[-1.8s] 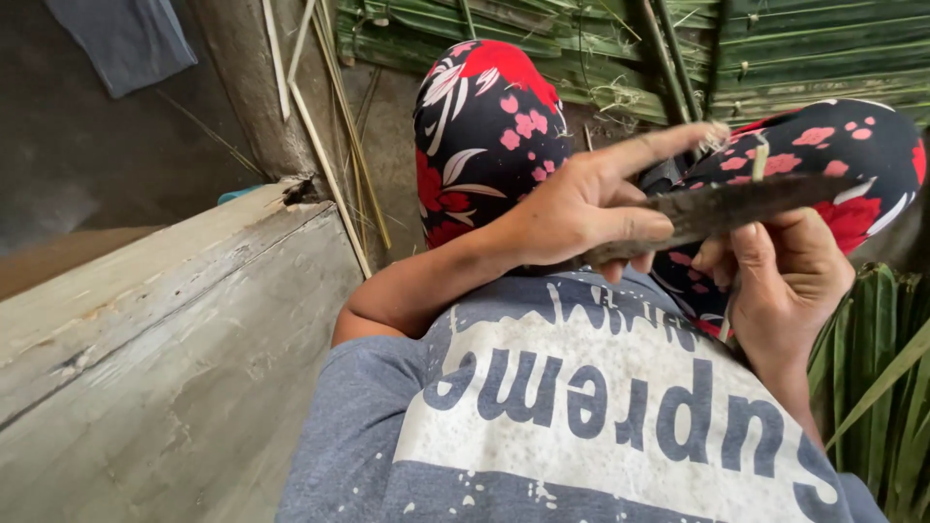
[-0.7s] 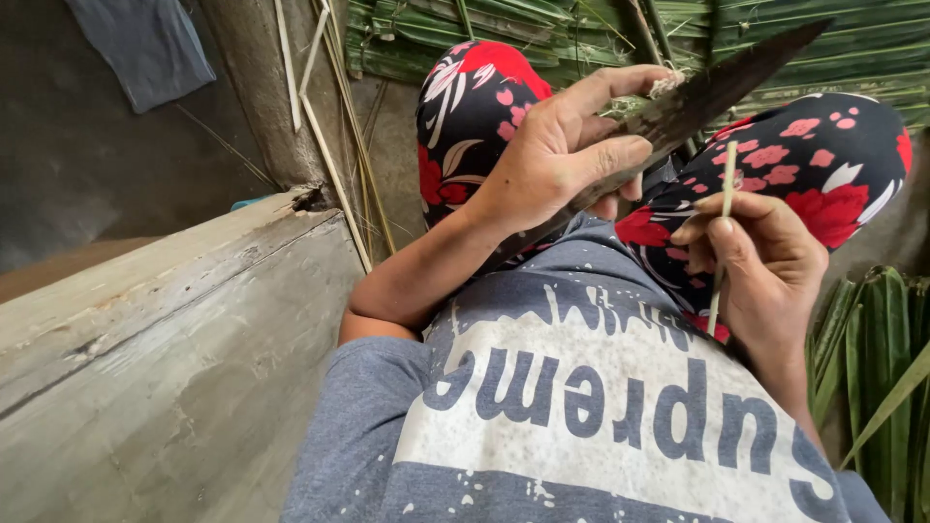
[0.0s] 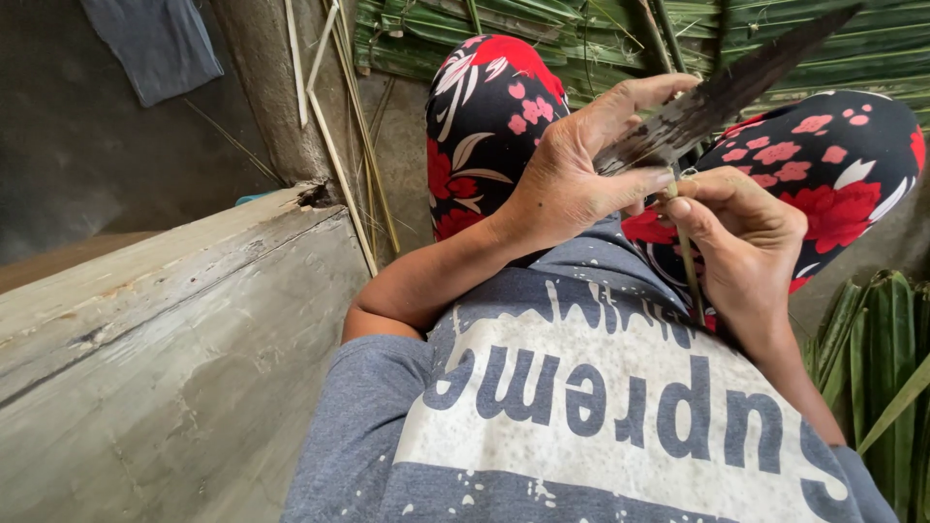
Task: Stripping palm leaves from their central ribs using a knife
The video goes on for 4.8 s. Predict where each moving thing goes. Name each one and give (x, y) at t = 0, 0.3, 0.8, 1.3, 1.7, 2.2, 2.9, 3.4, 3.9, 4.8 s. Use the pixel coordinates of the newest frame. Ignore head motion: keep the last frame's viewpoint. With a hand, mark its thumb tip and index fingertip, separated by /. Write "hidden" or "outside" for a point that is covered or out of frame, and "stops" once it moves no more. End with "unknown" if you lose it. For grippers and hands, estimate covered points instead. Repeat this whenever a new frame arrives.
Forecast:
large dark kitchen knife: (676, 128) (675, 125) (662, 120) (661, 129) (675, 178) (667, 214) (642, 151) (657, 206) (655, 200) (636, 220)
thin pale palm rib stick: (686, 247) (682, 244) (703, 233) (709, 243) (710, 256) (701, 232) (703, 244) (708, 235) (724, 230) (690, 234)
left hand: (657, 188)/(688, 85) (658, 188)/(691, 83) (652, 178)/(677, 74) (644, 139)/(668, 88) (672, 188)/(713, 117) (658, 217)/(703, 182) (620, 163)/(634, 134) (654, 206)/(653, 202) (654, 226)/(660, 134) (626, 206)/(624, 170)
right hand: (675, 208)/(678, 196) (699, 184)/(692, 172) (699, 191)/(698, 155) (717, 194)/(712, 185) (728, 196)/(706, 194) (709, 209)/(682, 199) (703, 221)/(690, 197) (725, 216)/(713, 188) (749, 184)/(729, 172) (697, 214)/(693, 198)

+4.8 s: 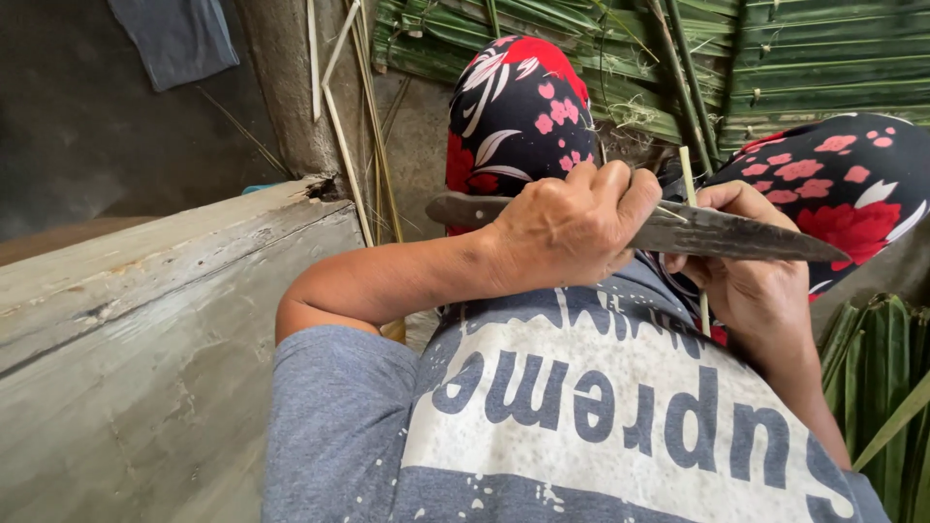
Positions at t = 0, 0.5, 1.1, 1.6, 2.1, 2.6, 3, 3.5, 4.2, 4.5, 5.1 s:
large dark kitchen knife: (647, 227) (645, 192) (636, 211) (642, 196) (640, 187) (636, 142) (664, 224) (656, 176) (643, 205) (629, 92) (674, 155)
thin pale palm rib stick: (697, 244) (690, 242) (697, 242) (706, 233) (697, 239) (724, 251) (714, 248) (717, 250) (714, 244) (694, 255) (684, 252)
left hand: (637, 213)/(638, 178) (637, 144)/(611, 143) (612, 165)/(615, 158) (633, 150)/(612, 150) (611, 141)/(615, 131) (578, 107)/(587, 101) (652, 173)/(653, 161) (622, 120)/(629, 124) (627, 156)/(627, 150) (589, 63)/(575, 66) (664, 187)/(669, 149)
right hand: (706, 224)/(702, 209) (706, 227)/(687, 218) (710, 216)/(700, 219) (722, 202)/(710, 200) (713, 220)/(692, 228) (722, 198)/(716, 186) (725, 228)/(707, 222) (744, 214)/(719, 244) (745, 200)/(720, 219) (710, 236)/(696, 259) (688, 218)/(666, 223)

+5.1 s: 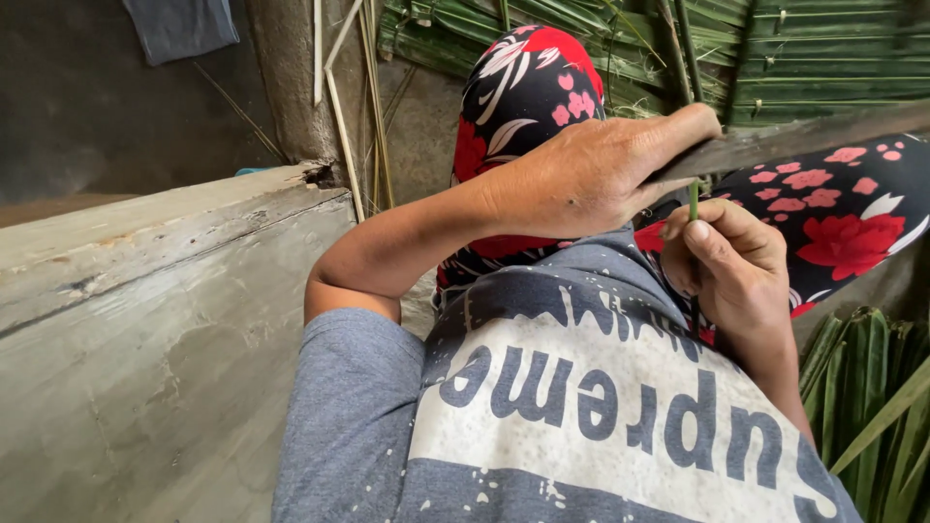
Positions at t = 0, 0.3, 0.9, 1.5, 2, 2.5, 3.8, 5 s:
large dark kitchen knife: (697, 160) (697, 153) (617, 118) (578, 27) (646, 207) (596, 69) (563, 76) (660, 235)
thin pale palm rib stick: (695, 259) (696, 255) (712, 249) (719, 246) (716, 241) (700, 244) (665, 244) (695, 252)
left hand: (684, 192)/(693, 154) (689, 189)/(681, 166) (687, 149)/(696, 116) (635, 31)/(609, 89) (630, 168)/(627, 173) (572, 47)/(567, 19) (589, 85)/(578, 86) (643, 275)/(686, 196)
right hand: (701, 224)/(678, 229) (703, 233)/(682, 247) (715, 226)/(709, 221) (721, 224)/(715, 218) (731, 224)/(728, 205) (707, 222)/(704, 220) (661, 237)/(645, 226) (708, 230)/(698, 221)

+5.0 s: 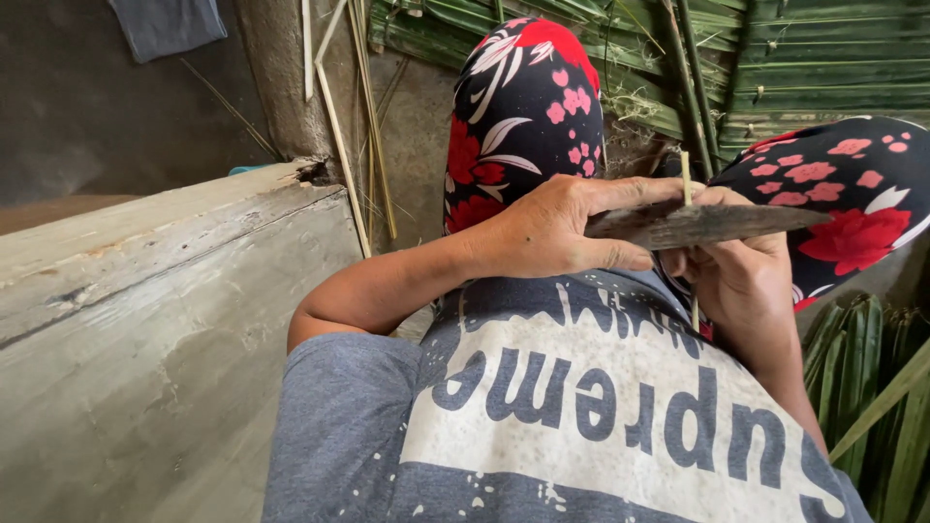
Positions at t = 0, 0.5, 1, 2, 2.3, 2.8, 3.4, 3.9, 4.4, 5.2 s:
large dark kitchen knife: (654, 228) (662, 210) (655, 214) (662, 219) (669, 218) (687, 232) (673, 247) (688, 243) (732, 213) (611, 34)
thin pale palm rib stick: (690, 244) (693, 246) (699, 242) (694, 256) (696, 259) (696, 240) (674, 213) (680, 228) (756, 246) (751, 262)
left hand: (637, 270)/(680, 188) (644, 251)/(695, 173) (639, 260)/(692, 149) (646, 255)/(680, 190) (669, 256)/(707, 198) (665, 247)/(735, 208) (652, 256)/(727, 209) (666, 254)/(737, 210) (704, 224)/(795, 139) (619, 20)/outside
right hand: (703, 221)/(694, 211) (692, 222)/(691, 203) (709, 218)/(693, 218) (705, 240)/(693, 227) (691, 225)/(683, 238) (700, 217)/(677, 226) (693, 214)/(667, 226) (691, 230)/(675, 244) (775, 207)/(738, 217) (758, 243)/(735, 251)

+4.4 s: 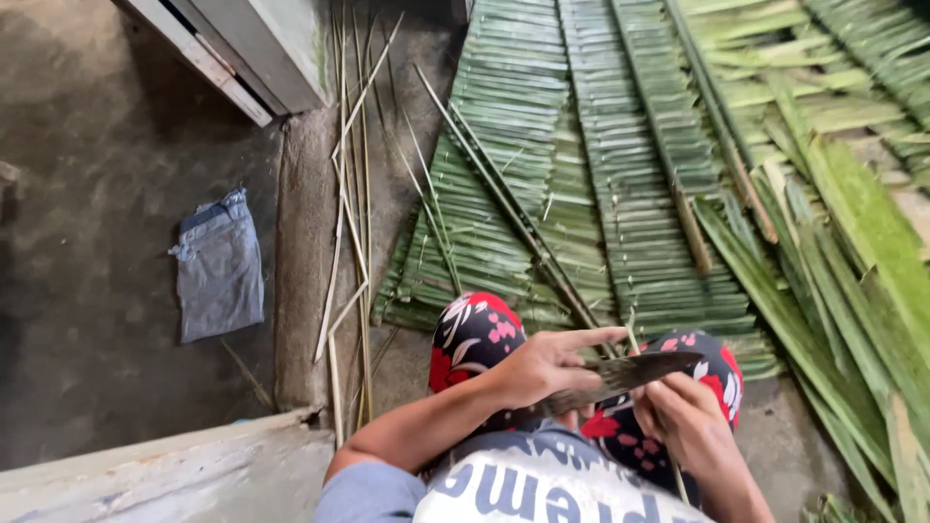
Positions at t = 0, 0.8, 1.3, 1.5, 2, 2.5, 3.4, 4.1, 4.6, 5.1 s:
large dark kitchen knife: (607, 378) (500, 289) (601, 385) (576, 331) (601, 390) (542, 322) (547, 320) (532, 302) (577, 382) (585, 383)
thin pale palm rib stick: (657, 414) (641, 415) (641, 401) (633, 408) (650, 393) (642, 403) (637, 408) (629, 418) (640, 389) (645, 392)
left hand: (591, 385)/(622, 333) (503, 285)/(503, 244) (594, 391)/(617, 355) (569, 338)/(580, 299) (597, 391)/(621, 350) (545, 316)/(548, 271) (550, 320)/(554, 272) (530, 302)/(537, 268) (592, 371)/(591, 363) (582, 396)/(600, 368)
right hand: (654, 384)/(637, 395) (640, 402)/(628, 408) (634, 391)/(624, 364) (621, 396)/(610, 391) (640, 387)/(633, 367) (635, 386)/(623, 376) (633, 394)/(621, 394) (627, 406)/(614, 411) (638, 364)/(634, 358) (643, 370)/(638, 360)

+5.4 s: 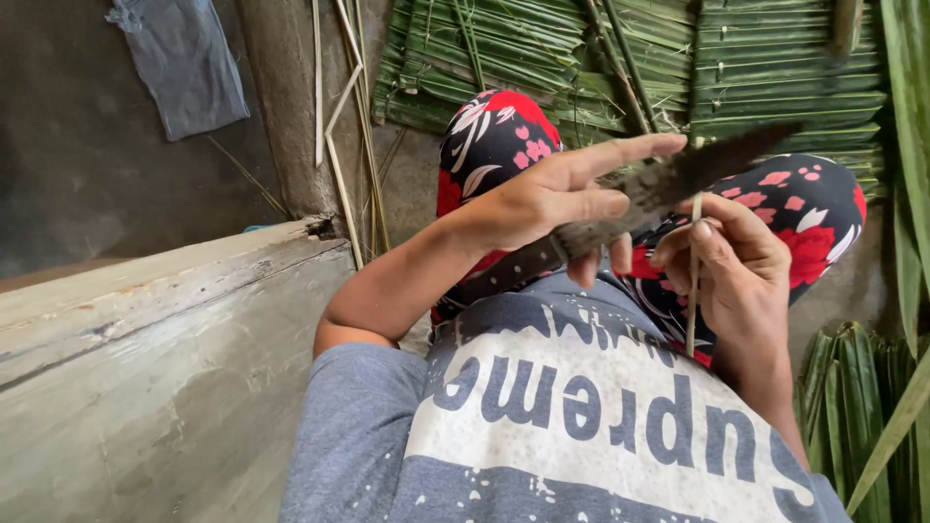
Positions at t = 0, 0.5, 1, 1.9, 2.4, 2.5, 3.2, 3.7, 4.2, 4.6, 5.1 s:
large dark kitchen knife: (628, 203) (623, 247) (620, 246) (597, 225) (602, 256) (603, 255) (598, 270) (598, 276) (604, 277) (547, 201) (602, 282)
thin pale palm rib stick: (693, 273) (676, 249) (680, 252) (673, 250) (679, 260) (682, 262) (671, 270) (673, 275) (677, 287) (676, 320) (679, 288)
left hand: (625, 207)/(673, 138) (633, 244)/(691, 207) (627, 247)/(691, 206) (610, 219)/(656, 167) (618, 256)/(677, 213) (617, 257)/(680, 208) (610, 265)/(672, 224) (609, 272)/(666, 234) (613, 278)/(672, 234) (570, 182)/(598, 145) (612, 283)/(666, 236)
right hand: (704, 228)/(690, 202) (673, 242)/(670, 233) (677, 248)/(674, 228) (675, 251)/(660, 246) (680, 251)/(676, 224) (681, 252)/(675, 230) (688, 258)/(681, 238) (689, 264)/(681, 241) (682, 274)/(674, 282) (667, 306)/(655, 302) (691, 275)/(680, 271)

